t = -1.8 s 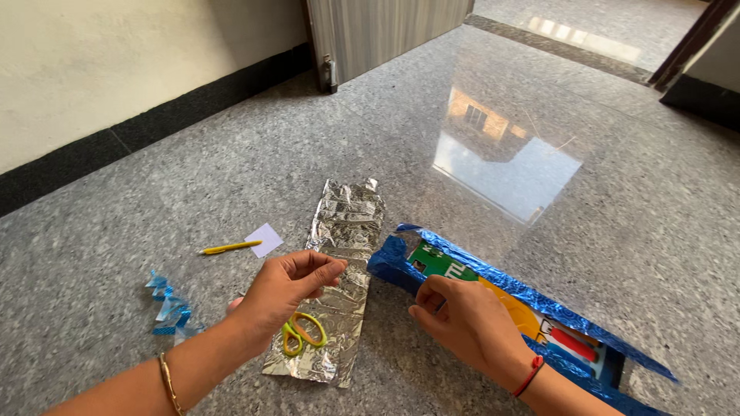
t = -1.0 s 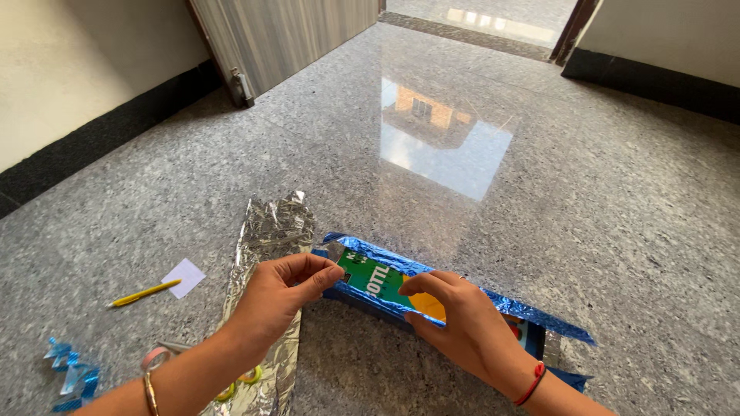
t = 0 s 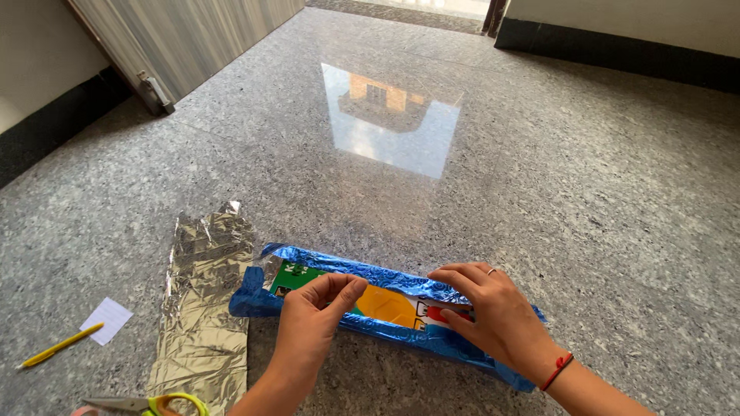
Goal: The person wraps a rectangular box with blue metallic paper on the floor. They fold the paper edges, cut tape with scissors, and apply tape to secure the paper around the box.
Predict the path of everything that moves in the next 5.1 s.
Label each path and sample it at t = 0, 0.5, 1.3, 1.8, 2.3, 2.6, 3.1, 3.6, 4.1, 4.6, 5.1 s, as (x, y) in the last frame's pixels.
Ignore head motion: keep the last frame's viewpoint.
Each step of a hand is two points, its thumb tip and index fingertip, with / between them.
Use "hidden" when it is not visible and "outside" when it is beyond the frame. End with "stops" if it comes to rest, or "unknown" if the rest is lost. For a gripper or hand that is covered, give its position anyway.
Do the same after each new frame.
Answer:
left hand: (360, 283)/(364, 284) (387, 278)/(392, 281) (413, 287)/(412, 290) (421, 292)/(414, 291) (432, 304)/(424, 300) (434, 307)/(431, 297) (435, 309)/(431, 296) (433, 313)/(431, 297) (432, 308)/(430, 299) (433, 312)/(426, 308) (447, 329)/(433, 299)
right hand: (443, 313)/(433, 274) (469, 309)/(446, 280) (470, 312)/(457, 300) stops

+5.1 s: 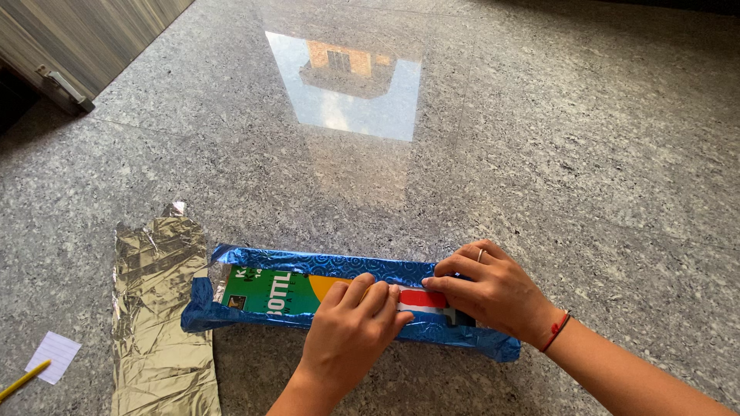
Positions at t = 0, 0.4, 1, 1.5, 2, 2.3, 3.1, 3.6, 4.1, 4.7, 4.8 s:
box in blue metallic wrapping paper: (351, 299) (349, 300) (349, 300) (348, 301) (347, 300) (348, 299) (349, 297) (352, 295) (352, 269) stops
left hand: (413, 319)/(395, 288) (399, 320)/(385, 285) (405, 322)/(393, 285) (407, 322)/(392, 283) (393, 321)/(376, 278) (404, 329)/(391, 281) (406, 335)/(394, 288) (378, 314)/(376, 276) (315, 313)/(313, 283) (188, 390)/(184, 347) (168, 410)/(163, 361)
right hand: (436, 300)/(426, 288) (438, 301)/(426, 288) (438, 302)/(427, 289) (439, 302)/(427, 289) (436, 308)/(435, 296) (438, 301)/(430, 283) (438, 298)/(433, 287) (443, 300)/(437, 289) (411, 279)/(405, 269) (297, 329)/(284, 316) (279, 343)/(263, 329)

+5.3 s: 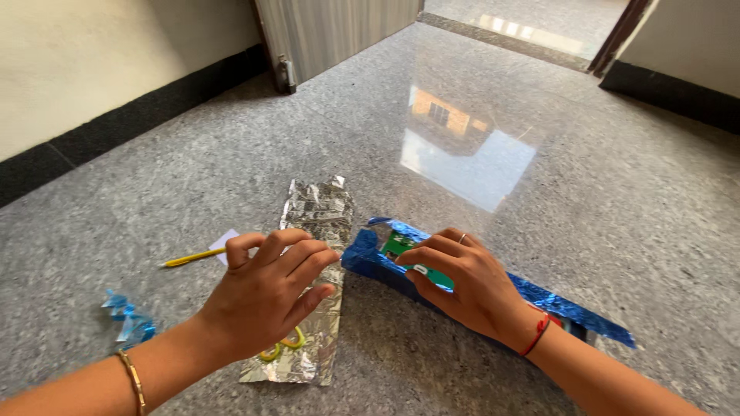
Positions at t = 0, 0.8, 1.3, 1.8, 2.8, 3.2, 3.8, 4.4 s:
small pink tape roll: (209, 314) (209, 314) (209, 314) (209, 314) (205, 316) (206, 316) (209, 308) (218, 299)
left hand: (329, 292)/(329, 258) (221, 272)/(221, 265) (171, 286)/(172, 278) (158, 297)/(152, 287) (189, 327)/(175, 315) (189, 327)/(176, 324) (188, 321)/(181, 321) (188, 313)/(180, 311)
right hand: (411, 279)/(400, 263) (323, 280)/(315, 264) (274, 285)/(266, 273) (253, 287)/(243, 276) (236, 303)/(227, 295) (239, 314)/(231, 305) (239, 313)/(233, 300) (223, 310)/(218, 287)

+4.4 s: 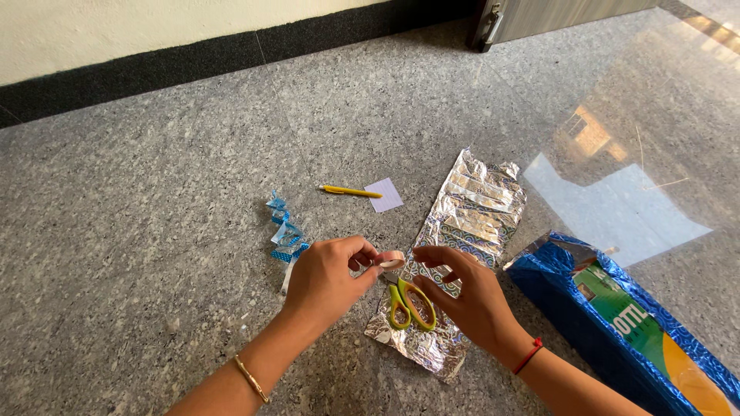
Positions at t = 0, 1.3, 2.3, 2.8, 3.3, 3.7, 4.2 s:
small pink tape roll: (391, 259) (418, 278) (416, 278) (414, 277) (418, 277) (421, 276) (425, 272)
left hand: (383, 268)/(374, 261) (398, 273)/(400, 268) (405, 277)/(404, 277) (401, 271)/(402, 274) (399, 272)/(402, 275) (396, 271)/(399, 276) (395, 266)/(391, 271)
right hand: (416, 281)/(415, 254) (437, 290)/(435, 272) (430, 295)/(426, 277) (431, 295)/(430, 275) (439, 293)/(434, 274) (442, 290)/(437, 270) (443, 286)/(441, 267)

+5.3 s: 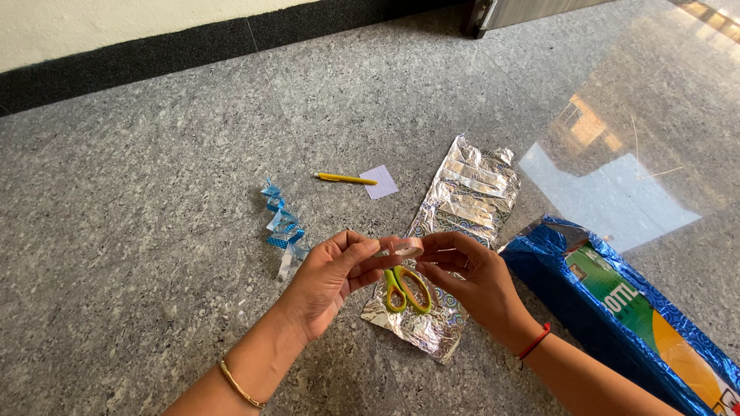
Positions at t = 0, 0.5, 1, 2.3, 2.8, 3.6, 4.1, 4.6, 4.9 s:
small pink tape roll: (406, 247) (385, 250) (375, 257) (373, 263) (371, 262) (375, 237) (390, 218) (409, 210) (413, 209)
yellow-green handled scissors: (395, 275) (395, 275) (392, 275) (391, 278) (393, 279) (390, 278) (395, 284) (409, 293) (418, 295)
silver foil paper offcut: (445, 246) (445, 246) (445, 246) (445, 246) (392, 261) (381, 251) (396, 237) (410, 230) (416, 219)
left hand: (371, 243)/(366, 250) (352, 248)/(347, 256) (343, 254)/(339, 262) (340, 260)/(345, 262) (337, 262)/(342, 264) (350, 236)/(348, 241) (368, 220)/(365, 225) (389, 210)/(388, 214) (393, 207)/(391, 211)
right hand: (425, 268)/(423, 246) (412, 283)/(416, 272) (406, 293)/(410, 281) (399, 293)/(410, 287) (400, 294)/(404, 283) (400, 298)/(408, 294) (415, 303)/(410, 296) (430, 312)/(423, 312) (433, 317)/(425, 321)

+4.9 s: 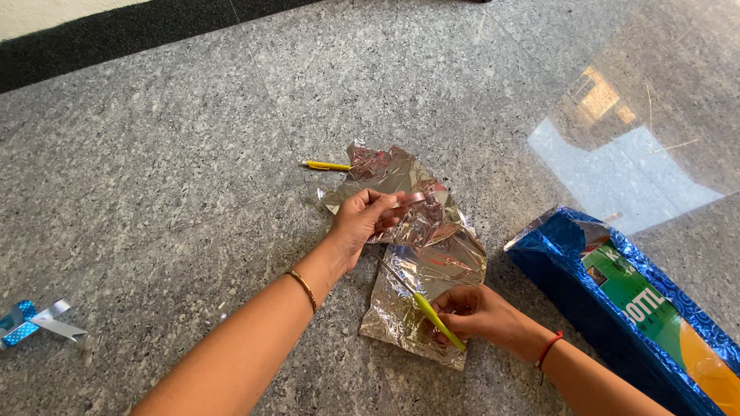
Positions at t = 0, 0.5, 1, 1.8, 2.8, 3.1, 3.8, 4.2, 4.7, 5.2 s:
small pink tape roll: (413, 199) (405, 192) (405, 195) (401, 197) (406, 202) (406, 203) (408, 202) (403, 199) (384, 196) hidden
yellow-green handled scissors: (420, 299) (432, 294) (432, 283) (429, 283) (421, 278) (421, 278) (422, 277) (426, 277) (432, 268) (439, 273)
left hand: (390, 197)/(388, 201) (385, 193)/(382, 199) (382, 199)/(377, 205) (377, 202)/(377, 206) (381, 208)/(379, 212) (383, 208)/(380, 212) (384, 205)/(378, 211) (380, 204)/(375, 208) (369, 206)/(367, 210) (366, 220)/(360, 224)
right hand: (437, 320)/(427, 322) (452, 314)/(443, 321) (452, 302)/(434, 304) (445, 295)/(430, 307) (433, 290)/(420, 302) (434, 290)/(420, 301) (435, 294)/(421, 302) (438, 293)/(424, 301) (439, 287)/(433, 293) (443, 288)/(445, 288)

